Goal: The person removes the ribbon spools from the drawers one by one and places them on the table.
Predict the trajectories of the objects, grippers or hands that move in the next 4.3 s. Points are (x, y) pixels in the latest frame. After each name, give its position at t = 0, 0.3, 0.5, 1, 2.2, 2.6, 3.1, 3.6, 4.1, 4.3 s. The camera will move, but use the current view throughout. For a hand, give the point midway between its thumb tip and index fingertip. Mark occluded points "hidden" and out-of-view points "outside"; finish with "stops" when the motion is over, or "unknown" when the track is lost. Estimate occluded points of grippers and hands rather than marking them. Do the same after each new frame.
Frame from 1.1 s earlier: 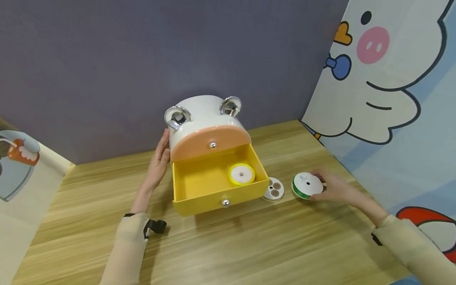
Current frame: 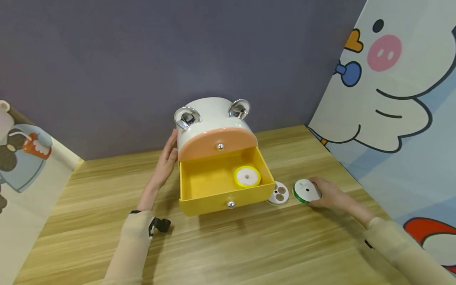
yellow ribbon spool: (247, 177) (247, 177) (247, 177) (247, 177) (244, 178) (244, 179) (244, 178) (244, 173) (254, 163) (261, 161)
right hand: (313, 195) (312, 185) (303, 166) (256, 165) (242, 174) (243, 175) (246, 177) (242, 175) (250, 165) (259, 164)

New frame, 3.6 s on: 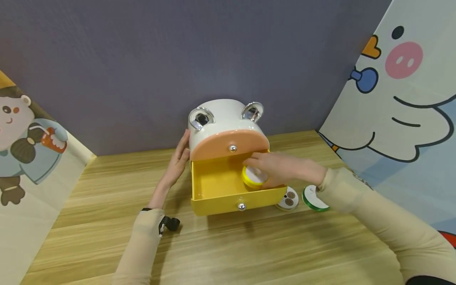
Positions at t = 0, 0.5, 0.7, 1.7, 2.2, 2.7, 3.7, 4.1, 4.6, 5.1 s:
yellow ribbon spool: (254, 176) (266, 167) (274, 165) (316, 186) (316, 207) (304, 227) (292, 239) stops
right hand: (253, 178) (263, 168) (272, 167) (313, 188) (312, 208) (299, 228) (289, 240) (289, 240) (287, 238) (256, 237)

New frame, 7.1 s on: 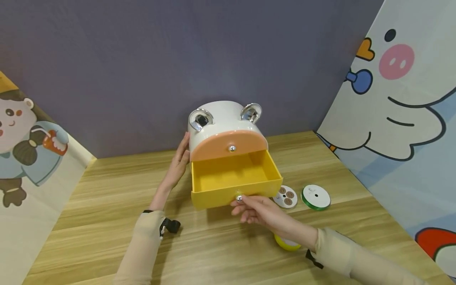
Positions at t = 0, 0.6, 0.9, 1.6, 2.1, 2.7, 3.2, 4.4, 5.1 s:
yellow drawer: (236, 181) (234, 177) (233, 176) (232, 171) (231, 170) (230, 168) stops
right hand: (238, 203) (236, 195) (235, 191) (233, 183) (232, 179) (231, 173) (230, 171) (230, 172) (236, 187)

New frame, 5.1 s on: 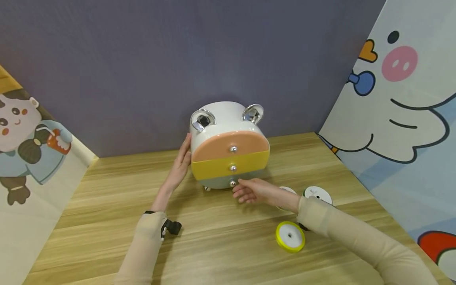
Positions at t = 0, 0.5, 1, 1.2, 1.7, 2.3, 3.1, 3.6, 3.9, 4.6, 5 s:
gray-green drawer: (229, 181) (229, 181) (228, 181) (228, 181) (229, 181) (229, 181) (230, 182) (230, 181) (232, 182) (234, 188) (235, 193)
right hand: (237, 188) (232, 187) (231, 187) (231, 188) (232, 188) (231, 188) (232, 188) (232, 189) (232, 192) (236, 206) (237, 216)

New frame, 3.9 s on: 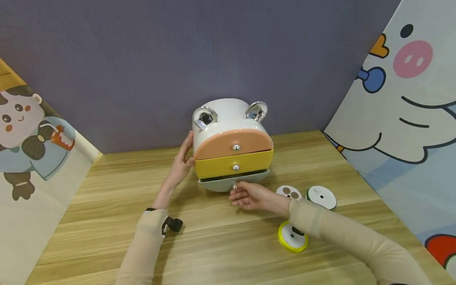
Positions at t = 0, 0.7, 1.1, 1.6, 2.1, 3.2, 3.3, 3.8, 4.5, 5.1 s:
cream ribbon spool: hidden (239, 204) (239, 204) (239, 204) (239, 204) (239, 204) (239, 204) (239, 204) (239, 205) (248, 194)
gray-green drawer: (234, 182) (236, 187) (237, 192) (239, 198) stops
right hand: (234, 191) (238, 205) (239, 215) (241, 228) (242, 230) (242, 242) (244, 237) (244, 200) (241, 204) (250, 194)

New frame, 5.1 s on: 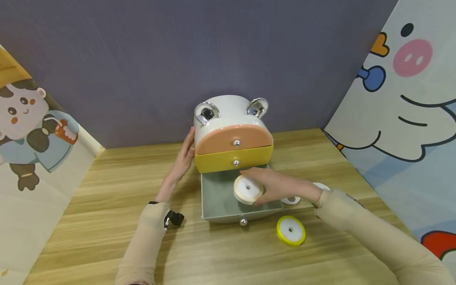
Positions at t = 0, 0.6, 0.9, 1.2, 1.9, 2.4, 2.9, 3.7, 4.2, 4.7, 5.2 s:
cream ribbon spool: (248, 189) (305, 189) (323, 212) (324, 223) (325, 225) (322, 224) (322, 224) (322, 224) (322, 224) (322, 224) hidden
gray-green drawer: (239, 196) (239, 196) (239, 196) (239, 196) (239, 196) (239, 196) (239, 196) (240, 195) (238, 189) (237, 184) (235, 179)
right hand: (250, 189) (310, 191) (326, 213) (328, 224) (328, 228) (298, 221) (246, 237) (240, 225) (239, 211) (237, 201) (235, 190)

